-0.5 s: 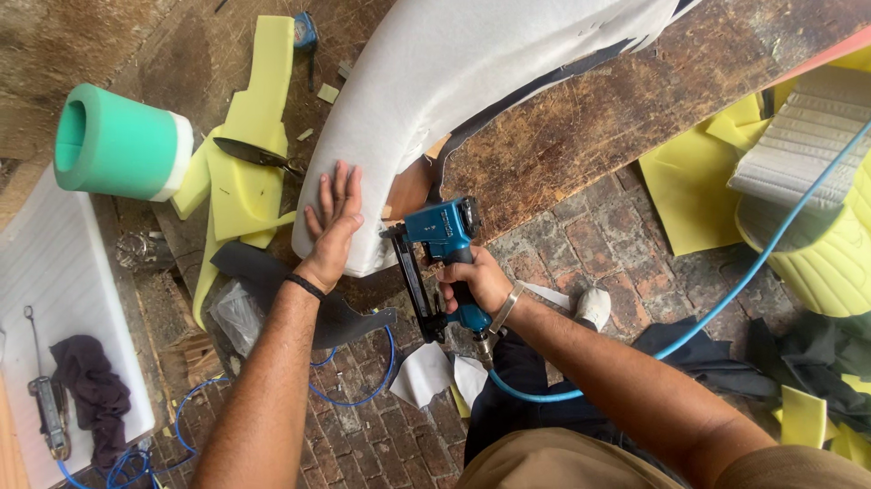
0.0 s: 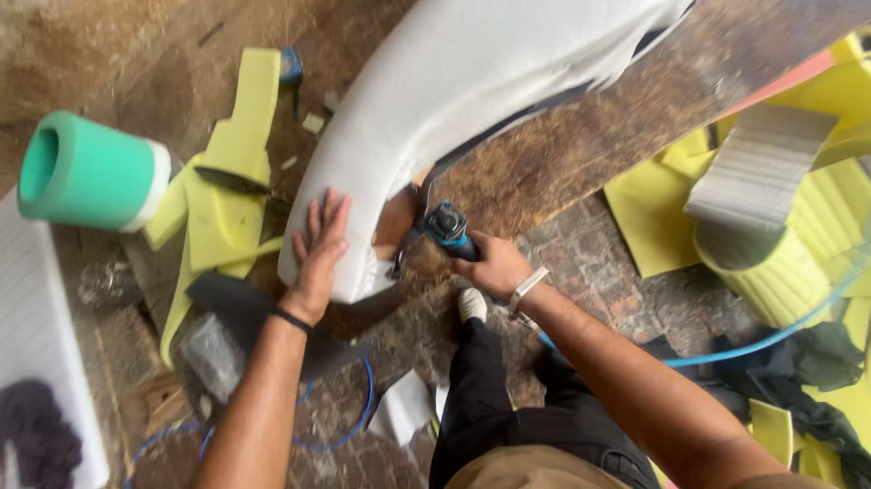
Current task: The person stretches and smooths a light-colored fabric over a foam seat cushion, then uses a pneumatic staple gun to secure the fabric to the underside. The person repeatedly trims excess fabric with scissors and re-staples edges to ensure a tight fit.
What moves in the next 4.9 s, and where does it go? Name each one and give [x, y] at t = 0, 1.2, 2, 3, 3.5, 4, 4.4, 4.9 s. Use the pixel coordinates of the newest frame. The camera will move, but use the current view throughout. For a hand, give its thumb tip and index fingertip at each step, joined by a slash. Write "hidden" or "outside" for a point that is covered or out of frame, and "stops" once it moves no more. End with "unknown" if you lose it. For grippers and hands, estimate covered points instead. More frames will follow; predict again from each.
blue pneumatic staple gun: [446, 234] [435, 162] [435, 162] [455, 143] [455, 153] [456, 150] [465, 164] [454, 167]
seat cushion covered in white fabric: [449, 88] [450, 84] [463, 55] [438, 47] [439, 52] [435, 45] [433, 39] [448, 38]
left hand: [341, 243]/[340, 198] [380, 83]/[379, 50] [432, 124]/[468, 87] [411, 121]/[460, 87] [413, 114]/[466, 82] [417, 113]/[464, 77] [417, 111]/[454, 68] [411, 121]/[444, 75]
right hand: [455, 269]/[459, 244] [508, 127]/[495, 120] [484, 122]/[477, 131] [489, 176]/[487, 137] [491, 176]/[503, 143] [488, 171]/[506, 152] [491, 174]/[498, 179] [485, 168]/[464, 167]

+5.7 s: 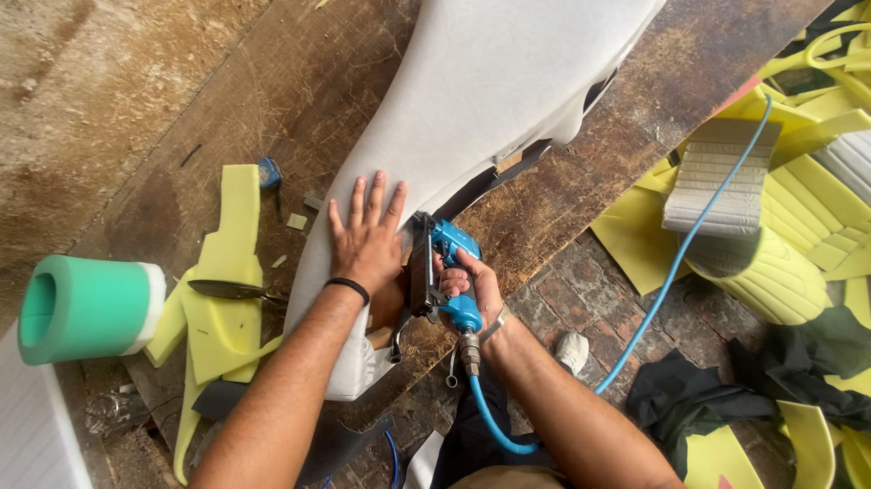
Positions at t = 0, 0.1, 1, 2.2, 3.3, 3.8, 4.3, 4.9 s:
blue pneumatic staple gun: [446, 265] [446, 267] [450, 260] [487, 254] [595, 195] [607, 172] [549, 175] [553, 180]
seat cushion covered in white fabric: [442, 133] [443, 132] [437, 146] [438, 138] [444, 103] [447, 87] [456, 71] [467, 77]
left hand: [398, 238]/[402, 183] [394, 237]/[399, 181] [392, 248]/[395, 189] [377, 224]/[367, 178] [479, 116]/[455, 71] [530, 119]/[528, 63] [512, 130]/[527, 57] [490, 149]/[501, 89]
right hand: [460, 251]/[441, 260] [454, 252]/[435, 264] [446, 251]/[444, 266] [478, 253]/[474, 261] [601, 198]/[570, 201] [622, 171]/[591, 169] [571, 168]/[554, 173] [566, 170]/[549, 172]

